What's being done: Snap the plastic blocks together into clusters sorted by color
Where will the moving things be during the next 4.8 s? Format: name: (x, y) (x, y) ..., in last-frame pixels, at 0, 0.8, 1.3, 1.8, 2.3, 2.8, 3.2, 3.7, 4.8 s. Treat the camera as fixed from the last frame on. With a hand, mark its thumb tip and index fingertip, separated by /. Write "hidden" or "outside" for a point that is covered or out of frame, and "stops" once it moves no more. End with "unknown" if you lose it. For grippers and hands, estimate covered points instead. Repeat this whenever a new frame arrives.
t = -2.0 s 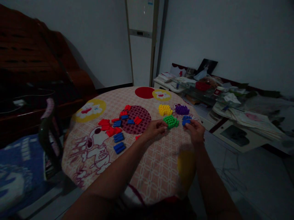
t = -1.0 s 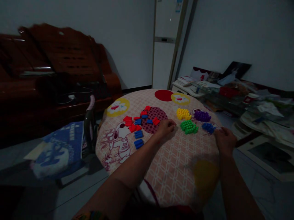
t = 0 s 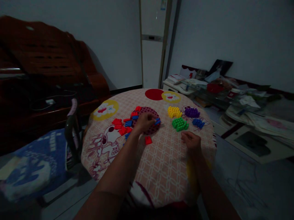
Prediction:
blue plastic block: (158, 122) (191, 130) (198, 125) (198, 125) hidden hidden hidden hidden hidden
blue plastic block: (135, 117) (135, 117) (135, 117) (135, 117) (135, 117) (138, 118) (157, 118) (178, 131) (199, 125)
left hand: (156, 122)/(156, 120) (177, 132)/(180, 129) (172, 129)/(175, 127) (171, 129)/(175, 127) (158, 121)/(161, 119) (137, 121)/(137, 118) (156, 121)/(157, 117) (177, 136)/(176, 131) (174, 132)/(176, 129)
right hand: (181, 134)/(181, 135) (193, 131)/(192, 131) (199, 127)/(199, 126) (198, 126)/(198, 127) (197, 127)/(198, 129) (198, 128)/(198, 131) (192, 129)/(192, 130) (178, 133)/(178, 130) (197, 126)/(199, 126)

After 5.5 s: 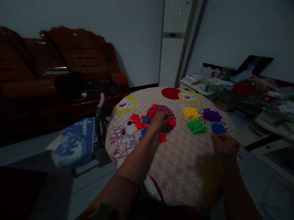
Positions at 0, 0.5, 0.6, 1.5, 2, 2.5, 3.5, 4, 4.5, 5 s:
blue plastic block: (145, 120) (158, 124) (161, 125) (196, 136) (223, 135) (217, 140) (228, 135) (227, 131) hidden hidden
left hand: (166, 120)/(167, 119) (148, 121)/(147, 118) (149, 122)/(147, 120) (195, 139)/(204, 128) (190, 135)/(200, 123) (190, 134)/(199, 125) (188, 133)/(196, 126) (188, 132)/(194, 126) (178, 125)/(182, 122) (148, 127)/(150, 125)
right hand: (213, 134)/(215, 137) (203, 134)/(203, 139) (202, 135)/(203, 139) (195, 133)/(193, 135) (220, 137)/(220, 132) (217, 141)/(216, 135) (222, 138)/(228, 129) (220, 135)/(225, 127) (213, 136)/(217, 132) (197, 139)/(196, 139)

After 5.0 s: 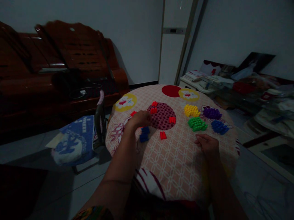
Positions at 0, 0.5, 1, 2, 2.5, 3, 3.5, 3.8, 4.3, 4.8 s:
blue plastic block: (145, 131) (159, 128) (175, 126) hidden hidden hidden hidden hidden hidden hidden
blue plastic block: (144, 138) (144, 138) (144, 138) (144, 138) (144, 138) (144, 138) (144, 138) (149, 131) (187, 133) (190, 133)
left hand: (148, 125)/(150, 123) (149, 128)/(150, 128) (175, 122)/(174, 121) (195, 140)/(195, 138) (191, 138)/(193, 137) (185, 134)/(189, 133) (146, 135)/(148, 130) (150, 136)/(152, 132) (192, 138)/(190, 135) (191, 139)/(190, 134)

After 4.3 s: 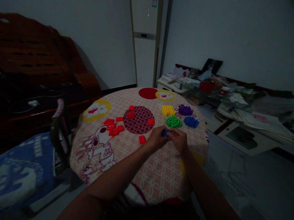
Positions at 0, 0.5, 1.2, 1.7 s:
blue plastic block: (165, 133) (167, 133) (194, 125) (193, 125)
right hand: (168, 133)/(167, 131) (171, 134)/(171, 131) (193, 128)/(194, 129) (191, 127)/(192, 130)

